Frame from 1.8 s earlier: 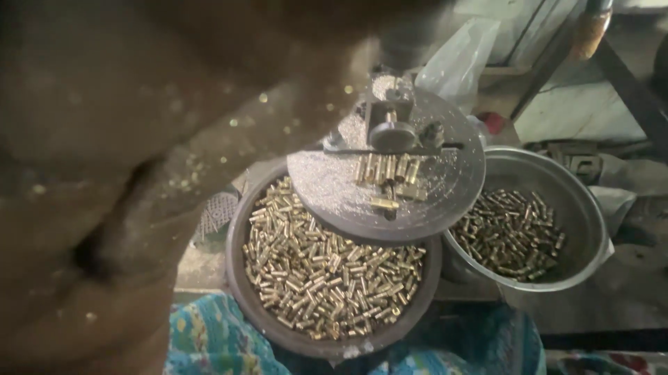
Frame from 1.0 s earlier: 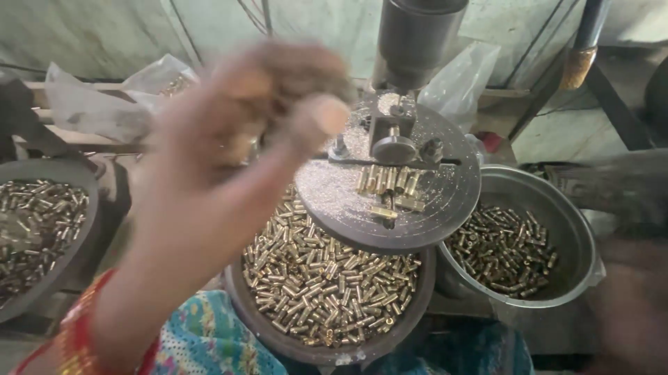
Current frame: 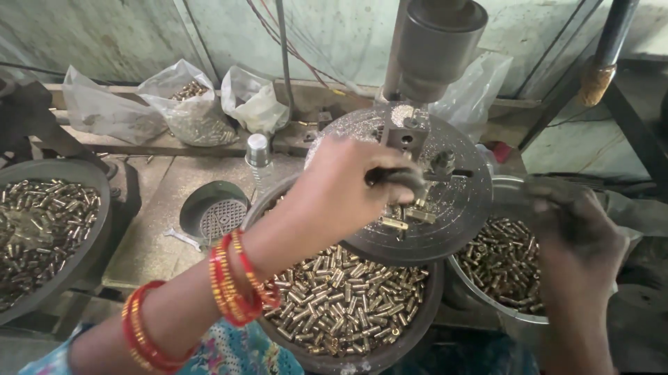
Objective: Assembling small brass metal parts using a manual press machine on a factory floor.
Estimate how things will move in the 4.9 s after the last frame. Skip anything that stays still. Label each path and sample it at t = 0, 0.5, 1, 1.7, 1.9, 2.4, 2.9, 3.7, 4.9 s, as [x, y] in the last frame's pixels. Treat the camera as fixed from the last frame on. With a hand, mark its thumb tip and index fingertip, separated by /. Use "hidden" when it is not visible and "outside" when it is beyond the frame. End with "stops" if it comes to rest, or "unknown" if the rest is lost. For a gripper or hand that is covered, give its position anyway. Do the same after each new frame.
round metal disc holder with pin: [403, 181] [369, 154] [388, 153] [422, 187] [419, 181] [399, 164] [413, 166] [414, 166] [410, 193]
left hand: [407, 194]/[418, 172] [370, 154]/[382, 143] [386, 157]/[398, 135] [420, 194]/[432, 176] [415, 182]/[425, 175] [395, 176]/[400, 154] [396, 169]/[415, 142] [410, 165]/[380, 115] [420, 210]/[425, 194]
right hand: [528, 209]/[524, 196] [450, 223]/[441, 202] [507, 217]/[508, 205] [466, 199]/[470, 178] [453, 194]/[476, 168] [446, 193]/[457, 150] [470, 187]/[471, 166] [578, 18]/[577, 24] [477, 222]/[477, 216]

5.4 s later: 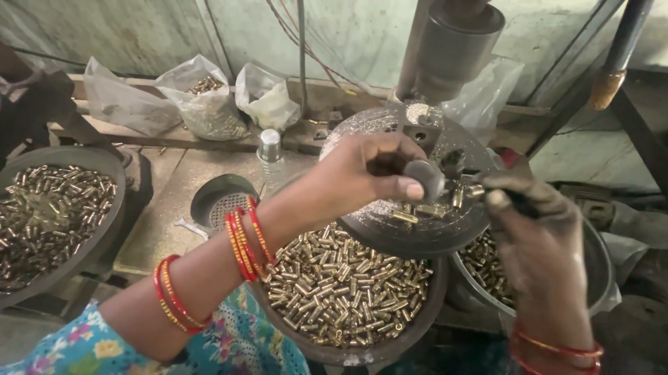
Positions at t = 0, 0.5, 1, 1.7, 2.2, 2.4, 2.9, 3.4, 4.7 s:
round metal disc holder with pin: [423, 181] [423, 187] [408, 165] [417, 157] [419, 154] [418, 151] [425, 173] [424, 150] [433, 162]
small brass cylinder: [473, 192] [447, 182] [412, 143] [417, 140] [420, 139] [419, 136] [426, 154] hidden hidden
left hand: [420, 193]/[428, 170] [419, 198]/[425, 175] [402, 174]/[407, 152] [409, 166]/[414, 145] [414, 154]/[395, 83] [412, 152]/[393, 86] [415, 173]/[367, 100] [427, 158]/[436, 131] [427, 161]/[438, 153]
right hand: [494, 195]/[501, 180] [464, 177]/[458, 169] [459, 179]/[463, 163] [460, 188]/[455, 175] [573, 94]/[626, 58] [572, 31]/[569, 16] [579, 30]/[583, 24] [473, 240]/[469, 228] [477, 176]/[498, 155]

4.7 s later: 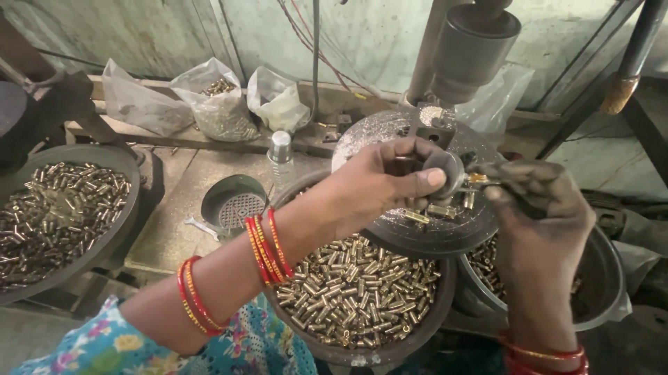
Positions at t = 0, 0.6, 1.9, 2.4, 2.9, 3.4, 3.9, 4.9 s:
round metal disc holder with pin: [444, 175] [436, 173] [425, 176] [432, 164] [434, 166] [407, 179] [431, 185] [424, 174]
small brass cylinder: [476, 179] hidden [425, 161] hidden hidden hidden hidden hidden
small brass cylinder: hidden hidden hidden hidden hidden [539, 210] [466, 179] [432, 150]
left hand: [438, 174]/[449, 166] [426, 170]/[436, 165] [416, 178]/[400, 118] [431, 171]/[442, 145] [441, 179]/[445, 153] [410, 191]/[417, 163] [430, 195]/[432, 176] [415, 183]/[422, 161]
right hand: [486, 189]/[507, 169] [470, 186]/[481, 157] unknown

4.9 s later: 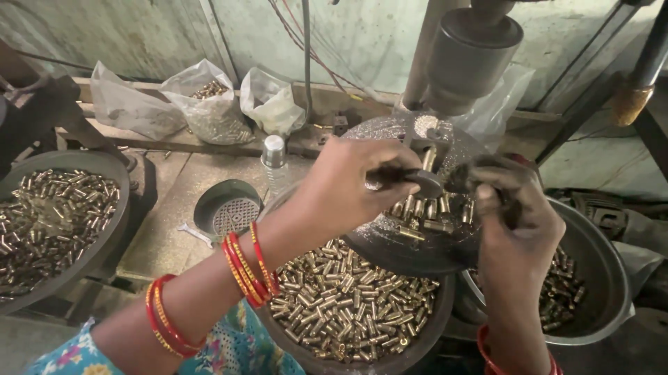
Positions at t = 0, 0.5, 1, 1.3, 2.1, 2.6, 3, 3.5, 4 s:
round metal disc holder with pin: [422, 183] [427, 171] [428, 177] [429, 178] [428, 172] [412, 184] [420, 184] stops
small brass cylinder: hidden hidden hidden hidden hidden [520, 195] [455, 185] [442, 177] [429, 162]
left hand: [413, 192]/[419, 170] [420, 175]/[396, 106] [410, 177]/[405, 111] [414, 177]/[388, 123] [442, 189]/[441, 160] [412, 198]/[427, 172] [417, 189]/[438, 167] [415, 185]/[431, 180] [410, 192]/[426, 169]
right hand: [479, 186]/[480, 169] [535, 156]/[564, 142] [578, 35]/[573, 16] [587, 17]/[586, 2] [459, 222]/[455, 216] [526, 204]/[527, 188] [467, 195]/[473, 183] [466, 198]/[460, 176] [477, 202]/[473, 189]

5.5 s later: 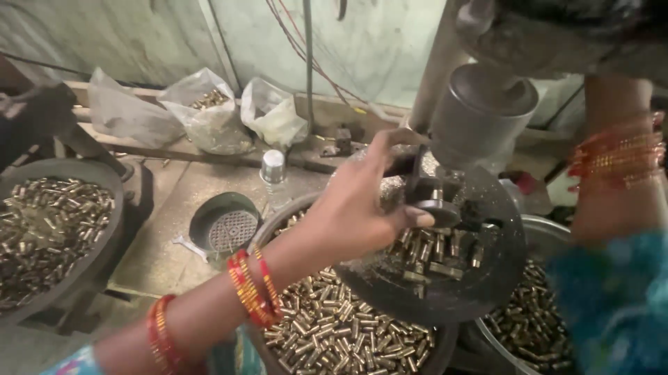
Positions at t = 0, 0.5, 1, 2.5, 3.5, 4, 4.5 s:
round metal disc holder with pin: [436, 213] [437, 199] [441, 201] [457, 230] [435, 204] [432, 198] [434, 206]
press lever with brown tip: outside outside outside outside outside [659, 39] outside
small brass cylinder: hidden hidden hidden [483, 223] [450, 195] [433, 181] [434, 186]
left hand: [437, 214]/[414, 141] [433, 208]/[443, 178] [457, 221]/[455, 197] [452, 237]/[466, 222] [428, 208]/[432, 177] [428, 204]/[398, 124] [428, 208]/[401, 138]
right hand: [609, 49]/[613, 28] [508, 288]/[498, 254] [487, 255]/[474, 248] [495, 238]/[495, 223] [499, 230]/[501, 209] [618, 72]/[629, 37] [615, 35]/[613, 35]

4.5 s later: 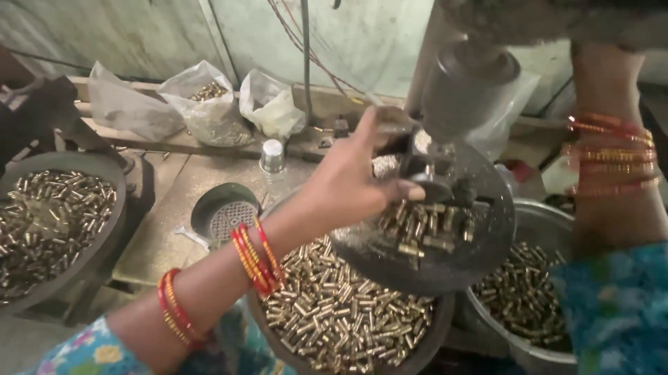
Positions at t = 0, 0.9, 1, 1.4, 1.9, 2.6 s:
round metal disc holder with pin: [430, 192] [421, 211] [412, 203] [420, 198] [426, 225] [429, 183]
press lever with brown tip: [647, 41] [666, 74] stops
small brass cylinder: hidden hidden hidden [531, 211] [452, 214] hidden
left hand: [424, 194]/[398, 128] [430, 224]/[436, 199] [417, 213]/[426, 188] [420, 211]/[429, 188] [422, 230]/[430, 204] [416, 183]/[412, 141]
right hand: [602, 26]/[600, 26] [472, 237]/[464, 226] [491, 246]/[492, 237] [543, 217]/[554, 202] [468, 207]/[466, 195] [517, 199]/[530, 183]

